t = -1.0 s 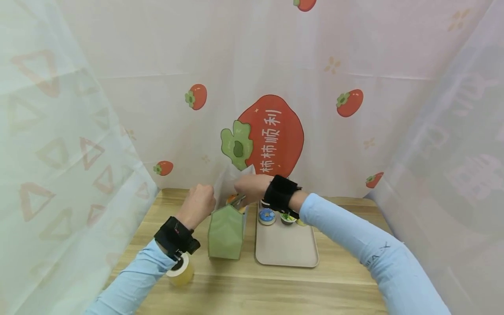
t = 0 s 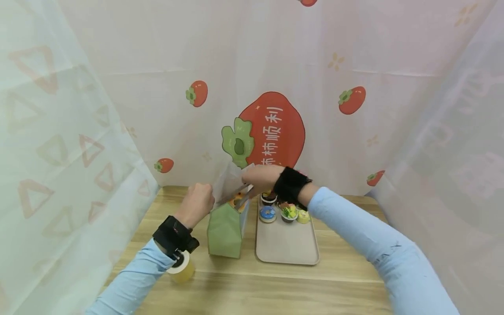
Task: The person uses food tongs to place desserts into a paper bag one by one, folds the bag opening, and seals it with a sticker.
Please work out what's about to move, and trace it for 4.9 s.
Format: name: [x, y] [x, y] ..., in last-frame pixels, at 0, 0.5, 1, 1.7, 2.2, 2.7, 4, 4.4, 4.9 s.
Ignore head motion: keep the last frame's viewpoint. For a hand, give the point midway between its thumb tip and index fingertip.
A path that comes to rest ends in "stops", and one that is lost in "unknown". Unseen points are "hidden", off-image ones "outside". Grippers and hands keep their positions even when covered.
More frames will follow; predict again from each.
metal food tongs: [241, 195] [277, 191] [314, 209] [325, 224] [321, 222] [320, 221] [286, 184] [257, 187] [244, 199]
small pale yellow cake: [304, 216] [304, 216] [304, 216] [304, 216] [304, 216] [304, 216] [244, 178] [224, 191] hidden
right hand: [246, 197] [289, 201] [328, 225] [338, 238] [332, 234] [331, 232] [301, 198] [266, 191] [249, 200]

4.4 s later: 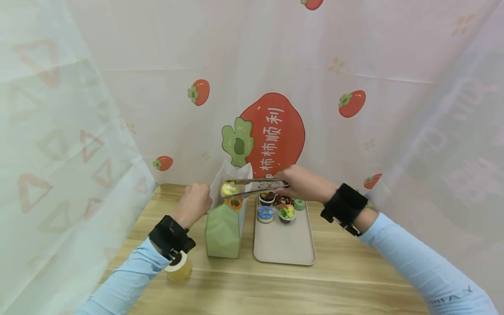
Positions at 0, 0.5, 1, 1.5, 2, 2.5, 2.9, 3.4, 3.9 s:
metal food tongs: [258, 186] [245, 199] [238, 201] [238, 197] [238, 193] [283, 169] [313, 212] [313, 227] [306, 226]
right hand: [267, 191] [249, 199] [240, 197] [233, 205] [243, 195] [298, 184] [327, 226] [325, 241] [315, 239]

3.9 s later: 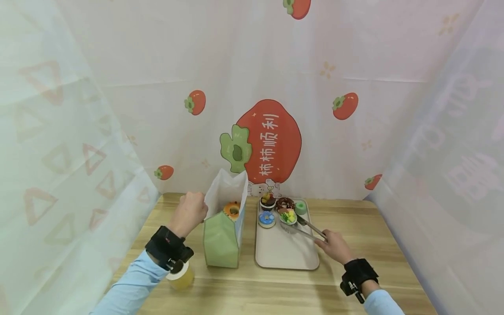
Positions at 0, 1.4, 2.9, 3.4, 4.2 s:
metal food tongs: [306, 228] [302, 196] [233, 206] [238, 199] [247, 187]
cupcake with green and yellow topping: [288, 218] [274, 180] hidden hidden hidden
right hand: [315, 242] [317, 218] [240, 210] [232, 212] [259, 192]

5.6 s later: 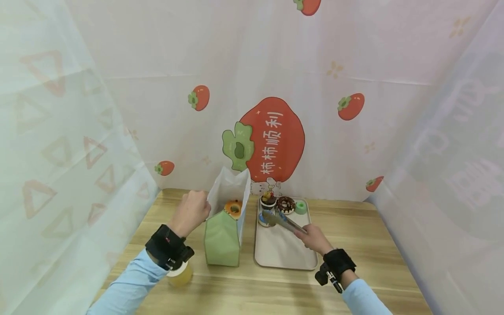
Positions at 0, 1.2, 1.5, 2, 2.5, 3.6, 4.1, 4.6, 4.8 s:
metal food tongs: [287, 222] [299, 212] [304, 195] [282, 190] [248, 198] [233, 200] [263, 180] [313, 181] [320, 190]
blue iced donut: [267, 218] [275, 196] [276, 180] [245, 181] [226, 204] hidden hidden hidden hidden
right hand: [293, 236] [307, 228] [316, 217] [298, 209] [260, 203] [247, 198] [279, 186] [328, 196] [333, 204]

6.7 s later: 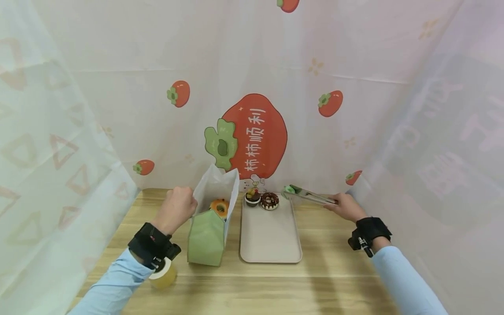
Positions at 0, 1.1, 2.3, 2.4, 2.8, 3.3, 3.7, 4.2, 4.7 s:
metal food tongs: [312, 197] [254, 184] [210, 201] [211, 201] [218, 195] [255, 171] [284, 176] [293, 198] [286, 203]
small round green dessert: [290, 190] [219, 183] hidden hidden hidden hidden hidden hidden hidden
right hand: [321, 206] [266, 191] [221, 195] [220, 197] [228, 193] [266, 177] [298, 190] [302, 208] [294, 214]

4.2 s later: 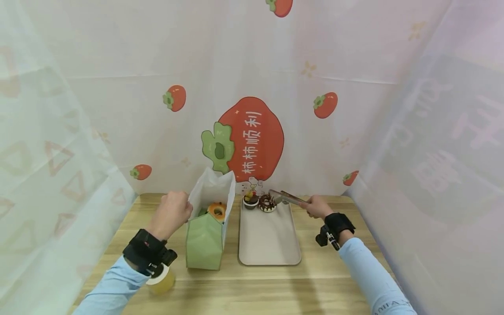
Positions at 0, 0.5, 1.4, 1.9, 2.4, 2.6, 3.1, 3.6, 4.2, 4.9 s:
metal food tongs: [290, 199] [283, 204] [290, 196] [289, 177] [249, 180] [238, 185] [220, 191] [215, 191] [216, 189] [252, 170]
chocolate glazed donut: [267, 203] [267, 203] [271, 192] [262, 171] [213, 185] [208, 196] [207, 208] stops
right hand: [299, 209] [291, 216] [301, 210] [304, 195] [267, 192] [256, 194] [231, 190] [220, 190] [221, 189] [265, 179]

